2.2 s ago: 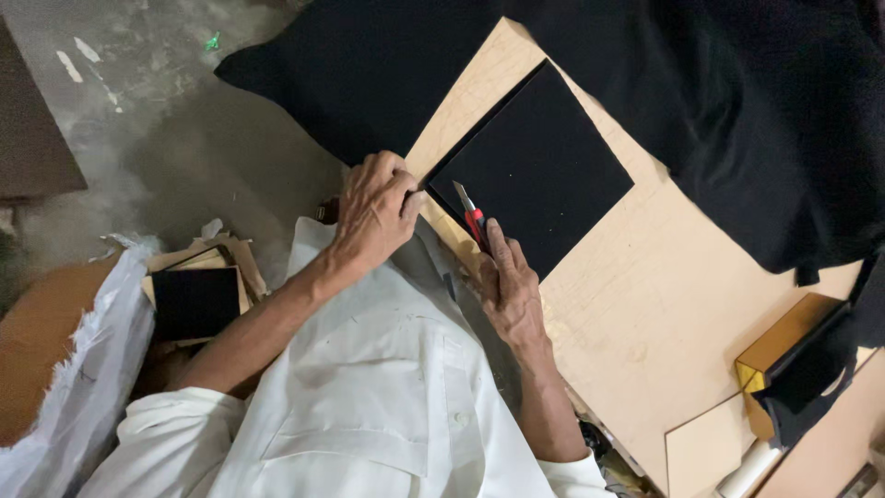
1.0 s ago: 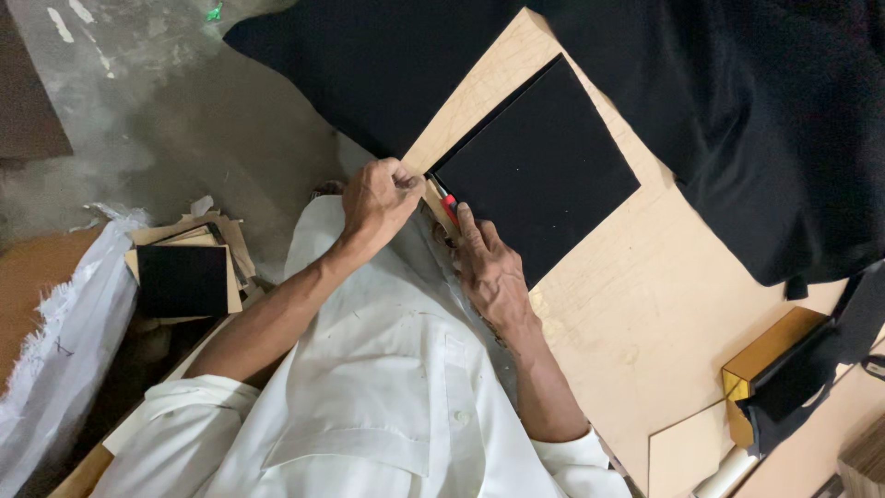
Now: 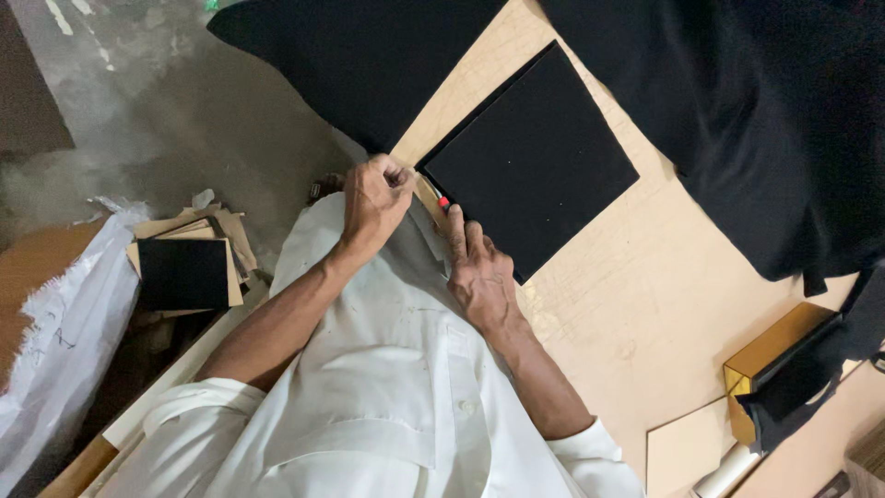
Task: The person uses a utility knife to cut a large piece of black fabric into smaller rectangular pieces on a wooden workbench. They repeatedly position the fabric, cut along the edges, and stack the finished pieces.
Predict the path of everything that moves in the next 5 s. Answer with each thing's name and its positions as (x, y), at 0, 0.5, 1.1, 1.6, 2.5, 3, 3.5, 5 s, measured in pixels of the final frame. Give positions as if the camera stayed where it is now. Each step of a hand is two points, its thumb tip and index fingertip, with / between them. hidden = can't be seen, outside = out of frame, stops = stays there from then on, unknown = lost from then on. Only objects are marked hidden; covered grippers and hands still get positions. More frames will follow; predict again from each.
red and grey utility knife: (447, 209) (473, 212) (643, 295) (629, 302) stops
stiff black square template board: (531, 160) (531, 160) (531, 160) (531, 160) (546, 156) (487, 74) hidden (524, 127)
cut square of black fabric: (526, 159) (527, 161) (527, 161) (527, 161) (527, 161) (469, 203) (744, 415) outside
left hand: (412, 169)/(402, 179) (399, 179)/(384, 189) (428, 199)/(419, 154) (445, 175)/(435, 134) (476, 125)/(487, 109) (434, 57)/(434, 38) unknown
right hand: (464, 256)/(460, 205) (484, 246)/(495, 207) (619, 305)/(655, 297) (526, 277)/(549, 262) (532, 256)/(553, 251) (526, 244)/(540, 240) (714, 442)/(725, 457) (749, 388)/(760, 385)

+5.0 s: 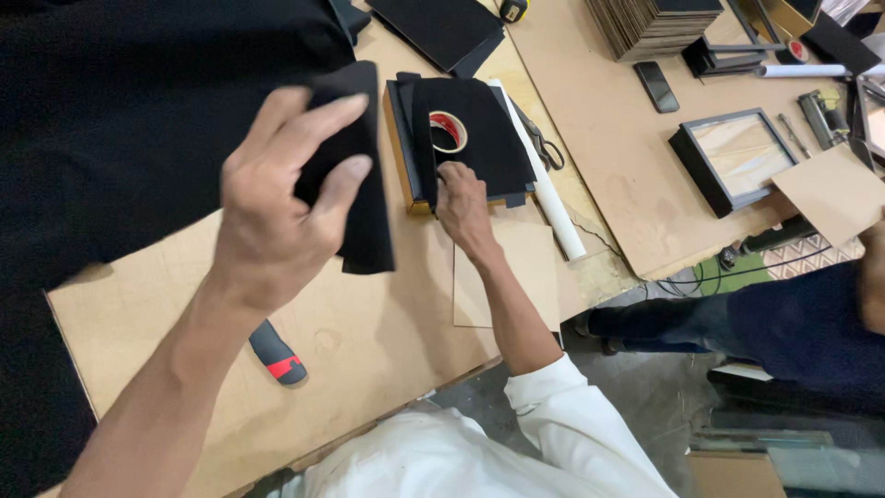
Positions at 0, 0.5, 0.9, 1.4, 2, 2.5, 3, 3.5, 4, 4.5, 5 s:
stiff black square template board: (21, 401) (21, 401) (21, 401) (21, 401) (21, 401) (21, 401) (21, 401) outside (371, 314) (321, 317) (321, 317)
cut square of black fabric: (346, 166) (600, 70) (463, 103) (446, 103) (438, 121) (430, 131) stops
large black fabric sheet: (111, 131) (111, 131) (111, 131) (111, 131) (111, 131) (111, 131) (111, 131) (111, 131) outside outside outside
tape roll with red core: (445, 133) (445, 133) (445, 133) (445, 143) (457, 109) (429, 124) stops
left hand: (357, 166)/(354, 114) (605, 33)/outside (457, 100)/(433, 50) (432, 108)/(405, 66) (419, 161)/(387, 107) (339, 357)/(333, 326) outside outside (85, 297)/(76, 250) (76, 240)/(53, 209) (8, 160)/outside
right hand: (442, 184)/(441, 172) (381, 214)/(398, 172) (444, 189)/(444, 171) (443, 177)/(441, 146) (451, 138)/(455, 121) (393, 239)/(407, 217) (148, 406)/(165, 362) (67, 400)/(68, 375) (421, 362)/(424, 342) (334, 226)/(363, 190) (279, 15)/(287, 8)

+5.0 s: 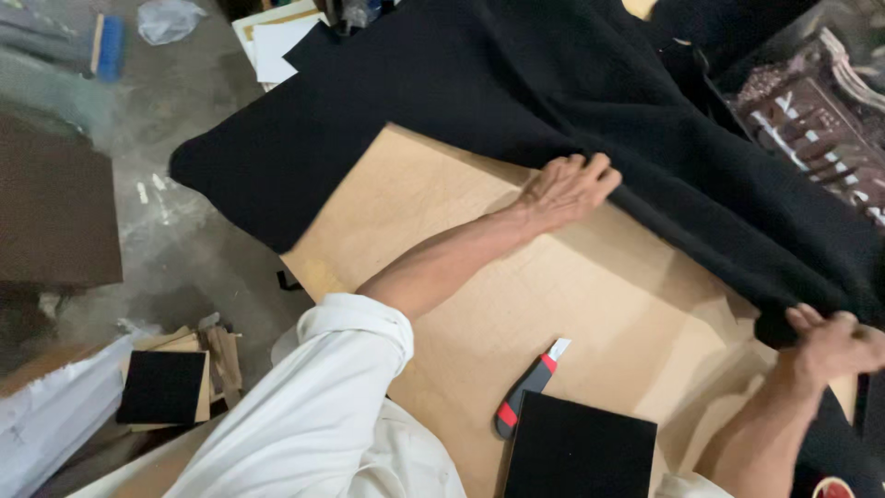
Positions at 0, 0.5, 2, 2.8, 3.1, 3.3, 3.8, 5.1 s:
stiff black square template board: (581, 457) (581, 457) (581, 457) (578, 480) (582, 493) (602, 483) (370, 215) (388, 225)
large black fabric sheet: (539, 90) (593, 95) (579, 145) (606, 130) stops
left hand: (603, 183)/(606, 176) (609, 380)/(669, 364) (298, 239)/(283, 222) (475, 404)/(494, 384) (546, 452)/(568, 419) (547, 424)/(565, 404) (302, 248)/(303, 211) (316, 248)/(317, 225)
right hand: (832, 295)/(842, 297) (848, 292)/(865, 288) (426, 258)/(435, 260) outside outside outside (420, 304)/(441, 273) (438, 301)/(455, 278)

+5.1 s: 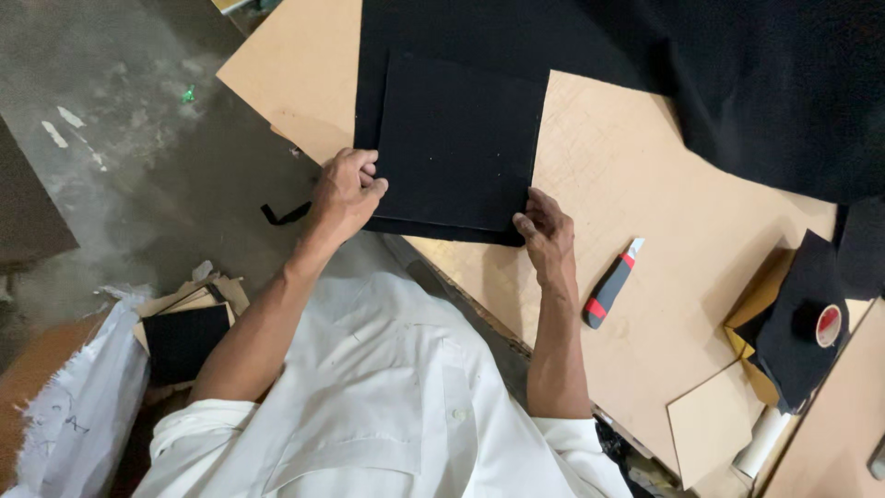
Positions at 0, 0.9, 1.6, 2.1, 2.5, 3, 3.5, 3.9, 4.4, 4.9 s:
red and grey utility knife: (613, 284) (613, 284) (613, 284) (640, 271) (475, 71) (416, 43) (416, 46) (420, 54) (459, 68) (526, 93)
left hand: (381, 182)/(374, 155) (371, 198)/(373, 169) (365, 195)/(354, 159) (372, 78)/(380, 26) (375, 73)/(378, 25) (379, 81)/(384, 33) (382, 89)/(384, 32) (377, 91)/(379, 30) (372, 93)/(374, 30) (367, 91)/(368, 32)
right hand: (518, 219)/(527, 192) (515, 226)/(524, 199) (542, 244)/(569, 223) (630, 272)/(629, 273) (495, 102)/(490, 72) (441, 59)/(412, 24) (440, 57)/(411, 28) (459, 64)/(417, 32) (509, 81)/(460, 45) (573, 103)/(530, 72)

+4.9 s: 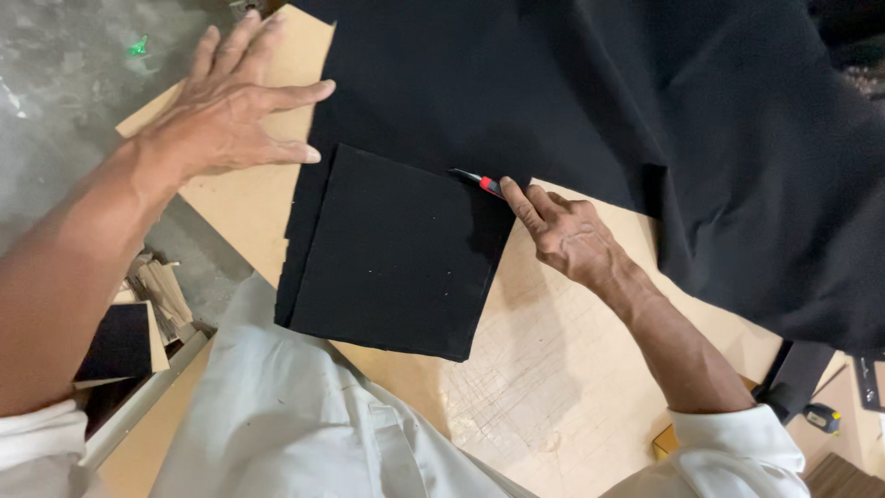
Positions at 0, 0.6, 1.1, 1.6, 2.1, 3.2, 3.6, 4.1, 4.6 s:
red and grey utility knife: (501, 191) (577, 229) (584, 317) (584, 317) (584, 317) (340, 306) (334, 293) (256, 188) (248, 155)
stiff black square template board: (400, 253) (400, 253) (400, 253) (400, 253) (401, 271) (387, 279) stops
cut square of black fabric: hidden (391, 258) (391, 258) (398, 240) (396, 260) (379, 274) stops
large black fabric sheet: (608, 104) (608, 104) (608, 104) (608, 104) (608, 104) (625, 145) (412, 40) stops
left hand: (316, 163)/(328, 93) (310, 163)/(327, 92) (274, 296)/(239, 272) (297, 293)/(293, 305) (278, 304)/(268, 297) (357, 122)/(344, 115) (364, 120)/(389, 123) (345, 151)/(382, 165) (340, 145)/(376, 160)
right hand: (549, 213)/(508, 176) (631, 263)/(593, 227) (530, 351)/(554, 337) (465, 345)/(468, 344) (474, 365)/(484, 359) (343, 321)/(360, 294) (316, 312)/(369, 286) (216, 212)/(282, 203) (200, 168)/(266, 172)

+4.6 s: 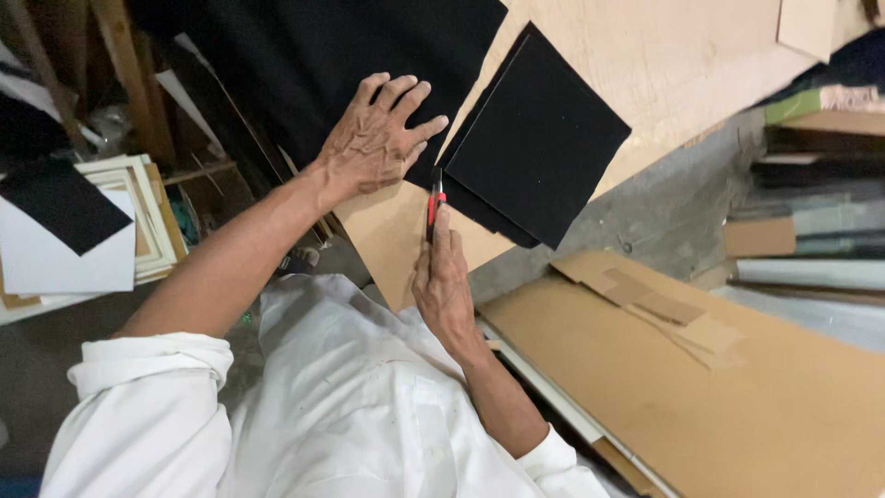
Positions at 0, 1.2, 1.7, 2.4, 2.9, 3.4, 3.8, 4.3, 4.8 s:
red and grey utility knife: (436, 212) (669, 182) (626, 104) (621, 81) outside (791, 20) (729, 66) (735, 44) (750, 41)
stiff black square template board: (536, 138) (536, 138) (505, 145) (513, 96) outside (584, 2) stops
cut square of black fabric: (527, 145) (527, 145) (494, 154) (506, 100) outside (574, 10) stops
large black fabric sheet: (332, 55) outside outside stops
left hand: (422, 147)/(440, 119) (497, 32)/(507, 25) (516, 19)/(512, 20) outside outside outside (507, 39)/(501, 28) (584, 67)/(569, 18) (594, 81)/(556, 16)
right hand: (427, 251)/(447, 204) (625, 185)/(644, 182) (606, 128)/(616, 122) (610, 107)/(616, 96) (660, 3)/outside (786, 24)/(773, 19) (723, 62)/(703, 69) (717, 57)/(709, 39) (735, 54)/(737, 24)

